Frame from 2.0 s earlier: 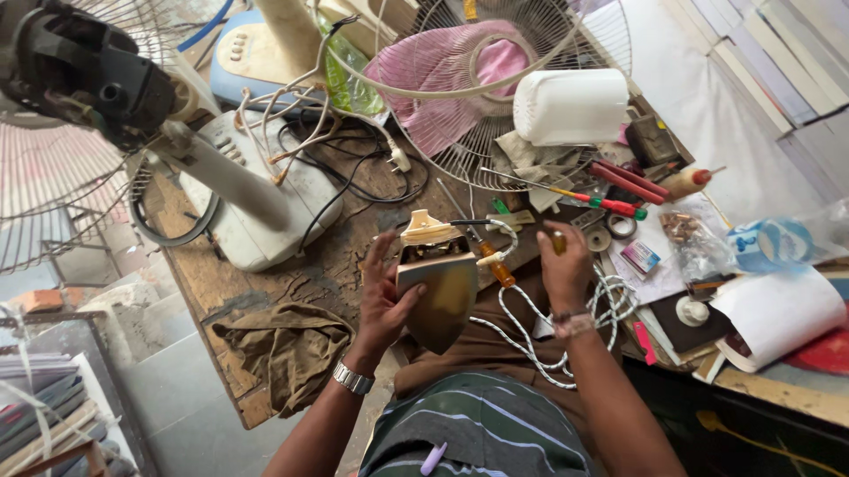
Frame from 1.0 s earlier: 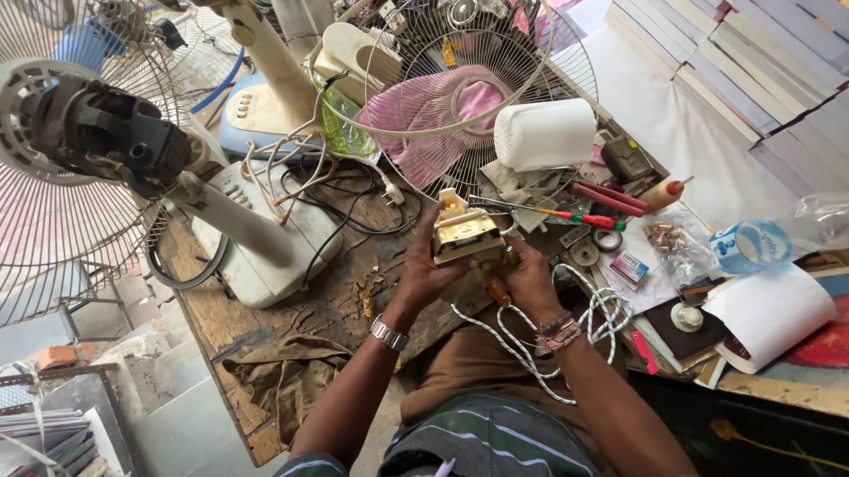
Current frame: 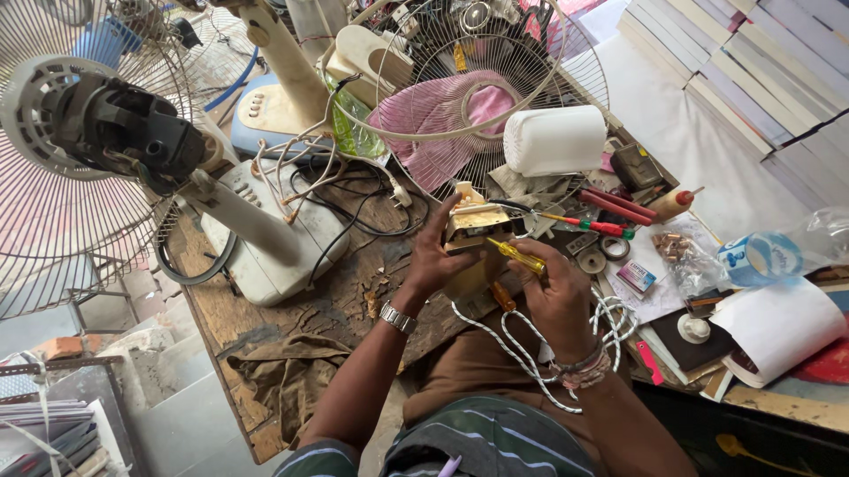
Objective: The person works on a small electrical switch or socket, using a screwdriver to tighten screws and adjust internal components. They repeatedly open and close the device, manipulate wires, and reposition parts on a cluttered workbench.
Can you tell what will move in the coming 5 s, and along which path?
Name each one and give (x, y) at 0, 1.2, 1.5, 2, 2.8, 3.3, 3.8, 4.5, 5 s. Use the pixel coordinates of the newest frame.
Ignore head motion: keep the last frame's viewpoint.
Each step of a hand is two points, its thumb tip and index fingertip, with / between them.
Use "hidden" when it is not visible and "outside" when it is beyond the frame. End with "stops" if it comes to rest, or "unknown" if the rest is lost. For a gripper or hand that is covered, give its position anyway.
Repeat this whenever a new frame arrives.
cream and gold electric iron with cord: (474, 238) (477, 240) (478, 245) (484, 248) (480, 248) (476, 246) (474, 243) (468, 235) (457, 233)
yellow tester screwdriver: (517, 256) (529, 263) (538, 264) (542, 262) (539, 267) (528, 280) (521, 279) (518, 255) (517, 256)
left hand: (484, 257)/(461, 194) (483, 261)/(458, 196) (484, 278)/(457, 215) (491, 284)/(466, 217) (487, 282)/(459, 218) (485, 279)/(451, 217) (486, 277)/(449, 216) (478, 253)/(446, 193) (463, 239)/(431, 181)
right hand: (512, 262)/(521, 244) (526, 268)/(534, 250) (537, 270)/(545, 251) (534, 266)/(544, 247) (533, 272)/(542, 258) (522, 285)/(537, 273) (512, 284)/(528, 273) (510, 261)/(523, 248) (513, 264)/(526, 246)

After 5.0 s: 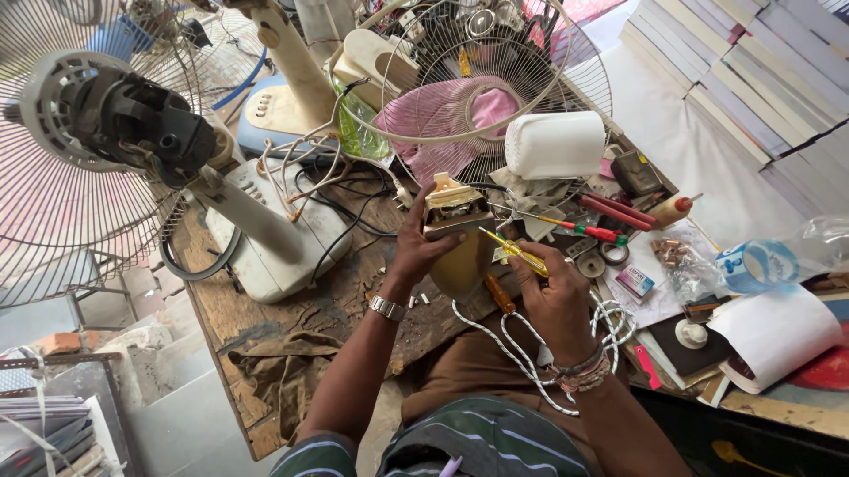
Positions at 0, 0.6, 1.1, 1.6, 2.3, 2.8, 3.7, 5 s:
cream and gold electric iron with cord: (458, 232) (472, 237) stops
yellow tester screwdriver: (516, 253) (509, 224) (511, 232) (510, 238) (504, 243) (491, 248) hidden (510, 239)
left hand: (464, 238)/(433, 180) (479, 252)/(455, 189) stops
right hand: (512, 261)/(525, 244) (501, 222)/(512, 212) (500, 233)/(510, 222) (498, 241)/(513, 230) (495, 250)/(505, 235) (488, 255)/(497, 236) (476, 255)/(484, 239) (501, 244)/(514, 225)

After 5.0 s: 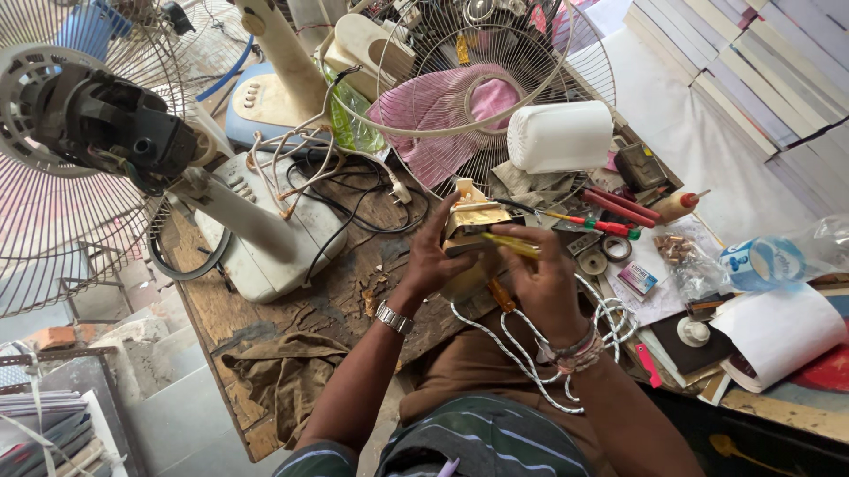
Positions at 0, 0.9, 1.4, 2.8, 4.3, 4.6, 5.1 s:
cream and gold electric iron with cord: (475, 233) (453, 216) (429, 229) (428, 219) (436, 224) (443, 229) (431, 189)
yellow tester screwdriver: (512, 244) (560, 262) (511, 299) (477, 275) hidden hidden (478, 261)
left hand: (483, 257)/(460, 192) (462, 259)/(438, 200) (444, 265)/(414, 218) (444, 254)/(420, 209) (435, 230)/(404, 200) (442, 247)/(410, 206) (387, 193)/(406, 167)
right hand: (503, 248)/(516, 228) (541, 267)/(556, 242) (493, 300)/(499, 285) (483, 236)/(467, 227) (456, 253)/(455, 233) (457, 257)/(456, 237) (487, 232)/(463, 228)

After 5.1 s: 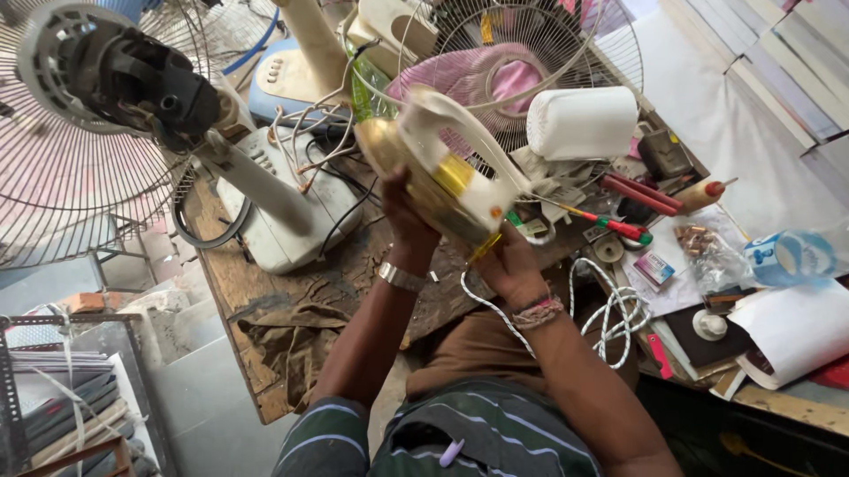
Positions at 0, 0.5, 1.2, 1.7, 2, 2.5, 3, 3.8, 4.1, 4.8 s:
cream and gold electric iron with cord: (440, 172) (426, 172) (446, 208) (436, 194) (435, 186) (439, 187) (430, 190) (416, 187) (423, 185) (426, 184)
yellow tester screwdriver: (486, 246) (502, 258) (490, 237) (469, 218) (466, 212) (480, 239) (491, 262) (480, 259) (487, 255) (450, 202)
left hand: (397, 175)/(416, 150) (379, 181)/(416, 156) (411, 228)/(455, 208) (425, 236)/(417, 235) (445, 224)/(403, 165) (446, 207)/(436, 153) (432, 198)/(420, 141) (414, 176)/(402, 119) (422, 189)/(416, 127) (431, 195)/(426, 135)
right hand: (495, 217)/(471, 213) (498, 250)/(482, 229) (484, 247)/(487, 215) (464, 220)/(450, 178) (455, 217)/(445, 178) (489, 267)/(493, 253) (481, 267)/(481, 255) (464, 269)/(465, 257) (470, 266)/(468, 256) (453, 203)/(452, 195)

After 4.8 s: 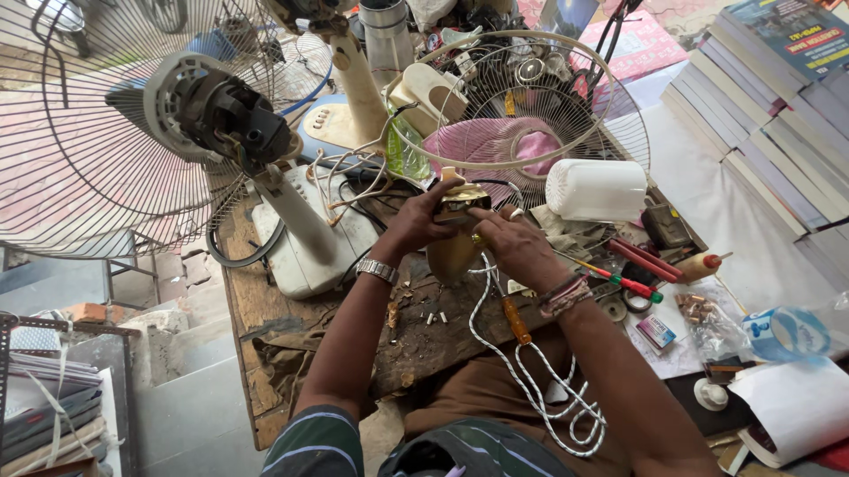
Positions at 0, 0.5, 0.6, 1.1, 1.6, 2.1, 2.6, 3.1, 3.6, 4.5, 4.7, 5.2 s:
yellow tester screwdriver: (478, 240) (472, 244) (469, 245) (471, 241) (485, 276) (472, 301) (479, 295) (532, 292) (565, 300) (510, 238) (494, 232) (475, 228)
left hand: (460, 232)/(461, 180) (460, 234)/(461, 181) (460, 233)/(462, 181) (460, 234)/(462, 182) (447, 235)/(453, 179) (441, 227)/(444, 175) (446, 234)/(451, 181) (446, 236)/(451, 183) (450, 234)/(455, 183) (451, 237)/(456, 184) stops
right hand: (480, 241)/(480, 234) (486, 242)/(481, 236) (482, 244)/(481, 239) (481, 243)/(479, 233) (470, 278)/(470, 270) (456, 305)/(455, 298) (462, 299)/(461, 293) (517, 293)/(523, 286) (552, 301)/(556, 292) (512, 245)/(520, 231) (493, 239)/(498, 224) (475, 241)/(482, 221)

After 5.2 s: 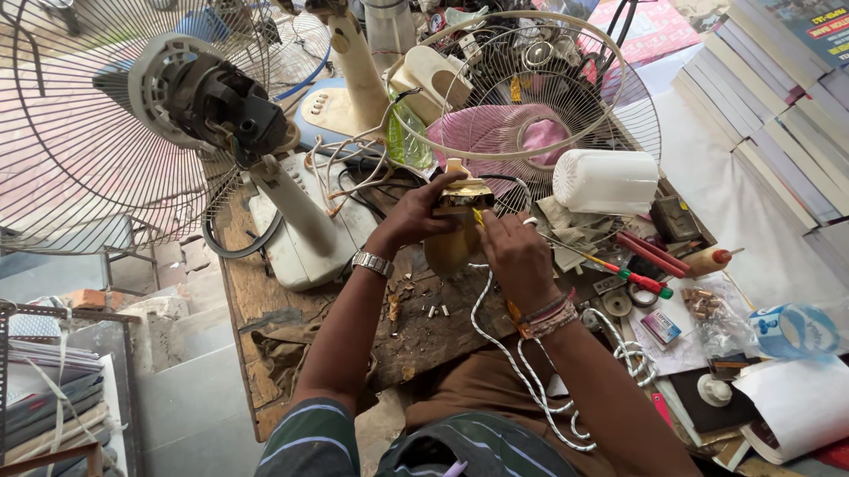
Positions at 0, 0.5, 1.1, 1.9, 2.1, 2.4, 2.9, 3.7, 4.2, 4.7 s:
cream and gold electric iron with cord: (458, 216) (457, 216) (458, 215) (458, 215) (459, 215) (455, 214) (458, 222) (459, 218) (459, 221) (464, 266)
yellow tester screwdriver: (479, 219) (477, 219) (479, 222) (482, 225) (481, 224) (476, 220) (478, 222) (484, 228) (518, 304) (525, 292)
left hand: (457, 229)/(465, 175) (456, 229)/(463, 174) (458, 231)/(464, 174) (459, 229)/(441, 155) (460, 226)/(444, 162) (458, 199)/(447, 158) (460, 203)/(463, 177) (465, 205)/(461, 188) (467, 207)/(466, 169) (457, 298)/(460, 229)
right hand: (479, 231)/(486, 211) (473, 228)/(485, 212) (471, 231)/(476, 209) (476, 268)/(505, 221) (477, 251)/(488, 216) (478, 240)/(479, 214) (481, 240)/(481, 214) (482, 245)/(483, 224) (541, 279)/(523, 278) (499, 299)/(514, 262)

